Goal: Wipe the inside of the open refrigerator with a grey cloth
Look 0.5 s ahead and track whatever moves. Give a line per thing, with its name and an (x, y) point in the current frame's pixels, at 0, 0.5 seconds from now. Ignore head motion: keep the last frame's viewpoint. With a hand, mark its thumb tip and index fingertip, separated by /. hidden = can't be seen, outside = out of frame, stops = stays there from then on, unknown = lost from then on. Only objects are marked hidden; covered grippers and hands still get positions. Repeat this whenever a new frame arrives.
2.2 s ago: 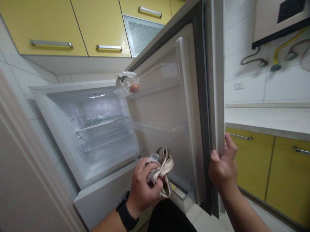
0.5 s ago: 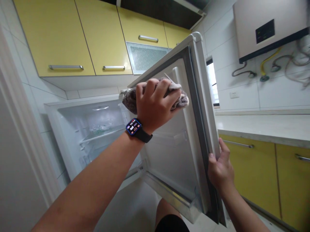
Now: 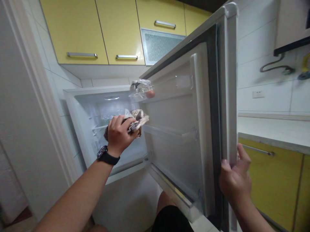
grey patterned cloth: (131, 122) (101, 176)
upper refrigerator door: (182, 122) (157, 121)
left hand: (138, 127)/(135, 122) (98, 167)/(99, 166)
right hand: (221, 157)/(238, 146) (180, 194)/(197, 173)

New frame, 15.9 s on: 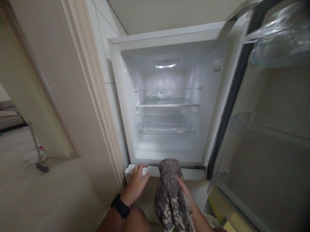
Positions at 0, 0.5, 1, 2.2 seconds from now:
grey patterned cloth: (173, 179) (179, 148) (150, 152) (166, 148)
left hand: (147, 173)/(147, 167) (136, 158)/(129, 154) (139, 161)/(128, 153) (137, 161)/(127, 154)

